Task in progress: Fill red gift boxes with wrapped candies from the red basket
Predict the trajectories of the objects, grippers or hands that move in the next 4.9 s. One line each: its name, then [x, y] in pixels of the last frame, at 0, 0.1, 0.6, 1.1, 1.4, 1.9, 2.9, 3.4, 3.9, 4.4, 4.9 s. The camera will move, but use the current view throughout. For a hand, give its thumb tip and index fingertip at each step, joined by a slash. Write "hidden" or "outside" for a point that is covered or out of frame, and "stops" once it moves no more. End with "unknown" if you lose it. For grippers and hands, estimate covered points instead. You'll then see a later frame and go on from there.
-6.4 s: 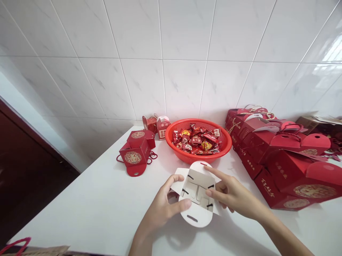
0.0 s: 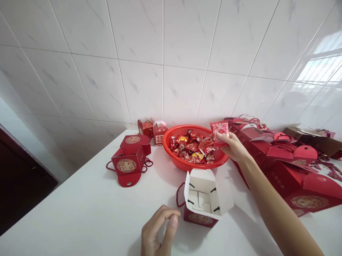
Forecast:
red candy packet with black character: hidden hidden [189, 195] [179, 199] [180, 201] [198, 205] [210, 206] [204, 198] [203, 199] [198, 191] [195, 188]
pink-red candy packet: [220, 132] [223, 136] [219, 174] [215, 174] [203, 202] stops
left hand: [175, 214]/[180, 221] [177, 218]/[181, 223] [189, 201]/[180, 186] [180, 207]/[172, 192] [180, 208]/[175, 194] [196, 216]/[188, 193] [208, 209]/[211, 203] [202, 199]/[206, 197] [201, 198]/[204, 199] [193, 183]/[197, 196] [191, 180]/[192, 198]
right hand: [216, 134]/[213, 137] [221, 142]/[216, 146] [219, 193]/[213, 200] [211, 186]/[220, 195] [206, 183]/[201, 172] [199, 212]/[197, 199] [209, 212]/[205, 207] [204, 214]/[207, 210] [204, 220]/[206, 215] [202, 205]/[197, 194] [202, 195]/[200, 196]

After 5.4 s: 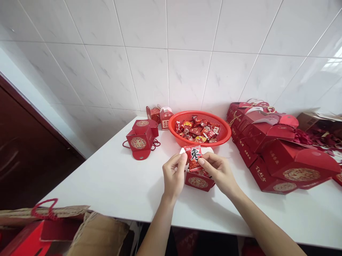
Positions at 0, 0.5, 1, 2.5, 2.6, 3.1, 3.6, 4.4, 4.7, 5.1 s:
red candy packet with black character: [193, 157] [195, 157] [196, 157] [193, 166] [194, 166] [203, 152] [207, 152] [203, 167] [203, 167] hidden
left hand: [186, 153]/[187, 168] [190, 159]/[192, 171] [190, 160]/[192, 171] [193, 159]/[194, 163] [193, 159]/[195, 163] [199, 160]/[193, 149] [197, 167]/[192, 154] [197, 182]/[193, 166] [196, 182]/[185, 160] [203, 189]/[202, 172]
right hand: [198, 159]/[199, 167] [200, 158]/[201, 168] [199, 160]/[202, 167] [199, 167]/[199, 164] [200, 166]/[200, 166] [212, 152]/[211, 154] [215, 152]/[216, 154] [219, 152]/[220, 153] [226, 167]/[231, 156] [213, 199]/[214, 171]

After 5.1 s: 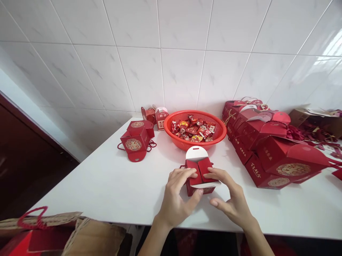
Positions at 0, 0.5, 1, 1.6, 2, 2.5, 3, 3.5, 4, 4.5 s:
red gift box with gold emblem and cord handles: [200, 176] [199, 180] [199, 178] [197, 179] [208, 189] [270, 202] outside [301, 125] [298, 130] [298, 130]
left hand: [199, 189]/[197, 172] [194, 175]/[183, 149] [191, 173]/[198, 169] [188, 170]/[188, 160] [220, 186]/[216, 152] [239, 226]/[242, 188] [218, 210]/[223, 214] [219, 212]/[223, 219] stops
right hand: [209, 198]/[209, 170] [212, 178]/[214, 165] [209, 175]/[211, 162] [204, 177]/[200, 170] [210, 169]/[209, 153] [312, 177]/[327, 164] outside [295, 113]/[295, 110] [298, 106]/[298, 101] [244, 141]/[242, 140]

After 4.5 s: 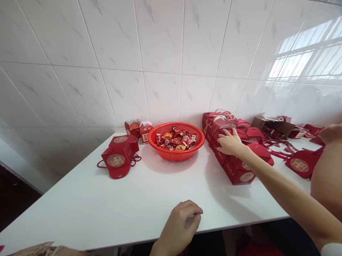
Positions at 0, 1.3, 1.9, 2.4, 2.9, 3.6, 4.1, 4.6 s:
red gift box with gold emblem and cord handles: [118, 159] [116, 159] [160, 167] [161, 169] [163, 169] [164, 170] [164, 167] [163, 167]
left hand: [199, 214]/[205, 219] [129, 166]/[101, 161] [158, 184]/[143, 162] [162, 185]/[153, 166] [163, 187]/[151, 166] [167, 190]/[148, 165] [166, 187]/[150, 165] [166, 188]/[145, 165]
right hand: [218, 146]/[217, 145] [171, 175]/[167, 171] [175, 169]/[174, 154] [170, 179]/[167, 175] [171, 181]/[168, 167] [176, 171]/[172, 154] [174, 179]/[171, 154] [185, 167]/[177, 149]

